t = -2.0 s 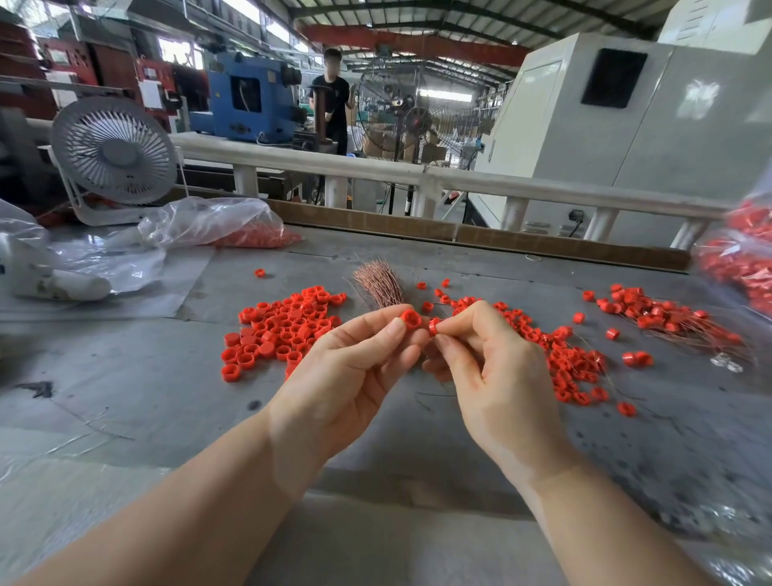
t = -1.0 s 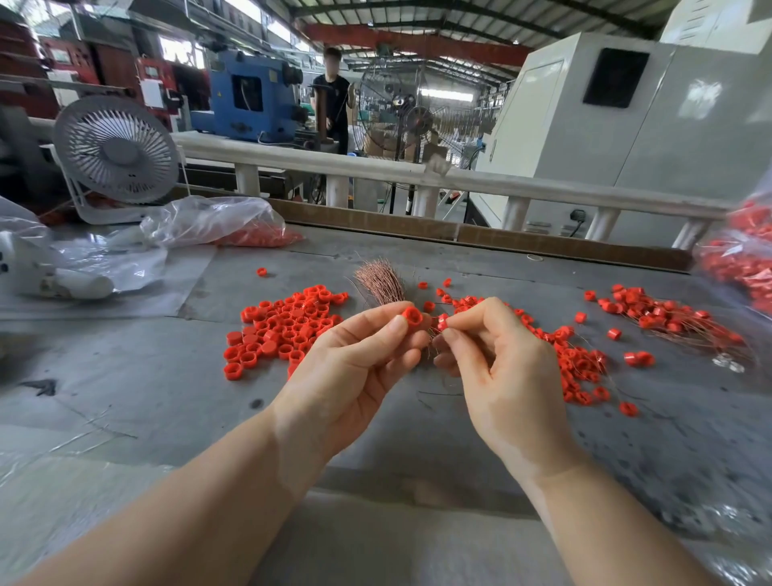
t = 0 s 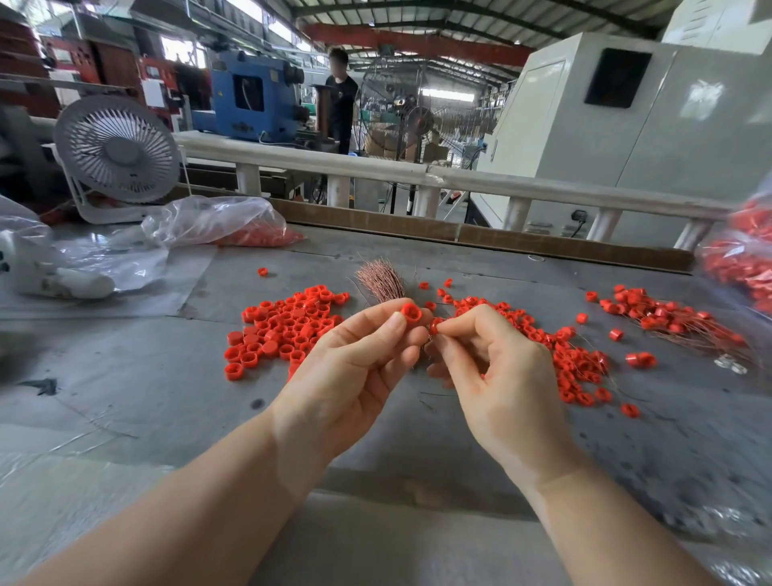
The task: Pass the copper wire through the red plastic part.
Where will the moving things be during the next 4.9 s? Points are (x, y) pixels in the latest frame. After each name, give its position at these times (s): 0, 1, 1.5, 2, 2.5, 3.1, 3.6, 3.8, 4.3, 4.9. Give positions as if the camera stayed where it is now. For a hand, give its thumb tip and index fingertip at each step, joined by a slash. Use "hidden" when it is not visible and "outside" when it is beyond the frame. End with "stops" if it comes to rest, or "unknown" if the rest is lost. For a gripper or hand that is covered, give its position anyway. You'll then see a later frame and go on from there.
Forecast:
red plastic cap: (411, 312) (417, 317) (423, 322) (427, 324) (427, 328) (432, 328) (429, 337) (427, 338) (429, 335) (434, 341)
small red plastic insert: (437, 325) (447, 320) (436, 322) (436, 324) (434, 327) (437, 328) (433, 337) (432, 338) (433, 335) (437, 341)
left hand: (407, 321)/(419, 305) (412, 325)/(423, 308) (423, 331)/(435, 310) (427, 333)/(439, 314) (428, 338)/(439, 321) (433, 342)/(446, 321) (426, 348)/(435, 329) (426, 350)/(436, 332) (431, 346)/(440, 332) (437, 348)/(439, 338)
right hand: (436, 333)/(433, 335) (447, 323)/(444, 326) (443, 326)/(438, 325) (443, 329)/(436, 328) (441, 331)/(433, 332) (444, 330)/(440, 334) (437, 339)/(433, 343) (434, 341)/(430, 345) (431, 339)/(429, 337) (432, 354)/(428, 335)

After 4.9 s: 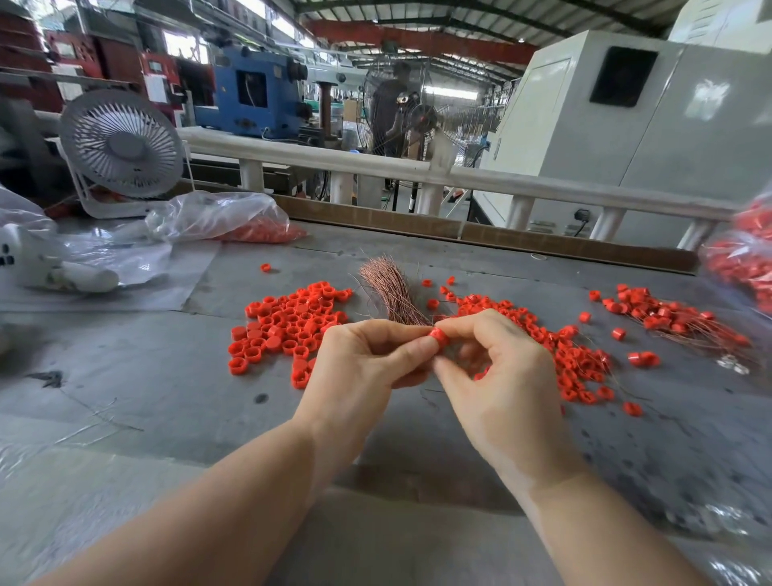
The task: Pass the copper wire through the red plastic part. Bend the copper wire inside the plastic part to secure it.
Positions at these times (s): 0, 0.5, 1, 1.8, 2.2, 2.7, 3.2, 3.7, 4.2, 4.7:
red plastic cap: (438, 337) (446, 345) (440, 347) (433, 341) (434, 342) (437, 345) (439, 348) (471, 345) (469, 350) (458, 371)
thin copper wire: hidden hidden hidden hidden hidden hidden hidden (452, 363) (456, 367) (449, 381)
left hand: (441, 344)/(444, 335) (437, 337)/(463, 354) (448, 334)/(449, 348) (446, 353)/(447, 351) (444, 351)/(442, 349) (442, 348)/(441, 352) (435, 347)/(442, 350) (443, 366)/(451, 359) (451, 382)/(456, 378) (452, 383)/(457, 379)
right hand: (436, 350)/(432, 332) (444, 353)/(451, 355) (434, 352)/(445, 357) (439, 351)/(439, 347) (437, 352)/(440, 348) (430, 356)/(437, 352) (426, 353)/(435, 351) (462, 352)/(470, 352) (471, 350)/(464, 338) (488, 364)/(461, 337)

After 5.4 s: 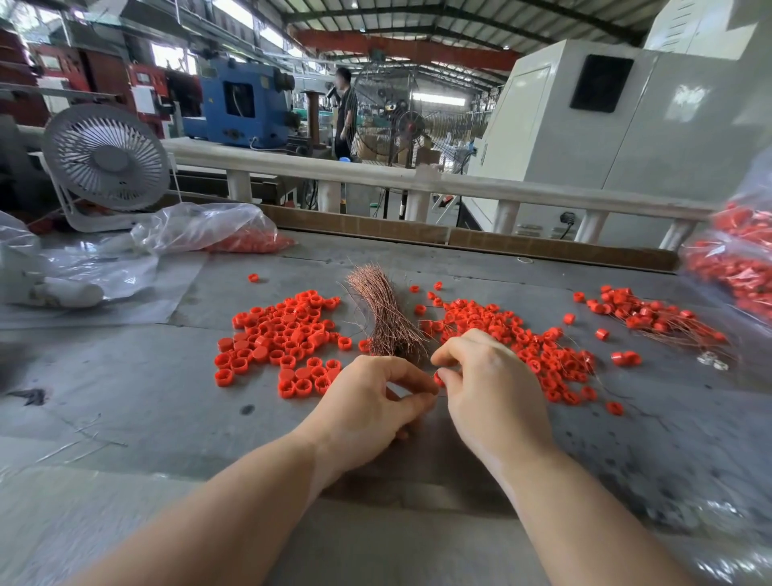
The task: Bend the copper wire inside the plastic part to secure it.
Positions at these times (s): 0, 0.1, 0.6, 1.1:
thin copper wire: (428, 377) (427, 376) (422, 370) (400, 395)

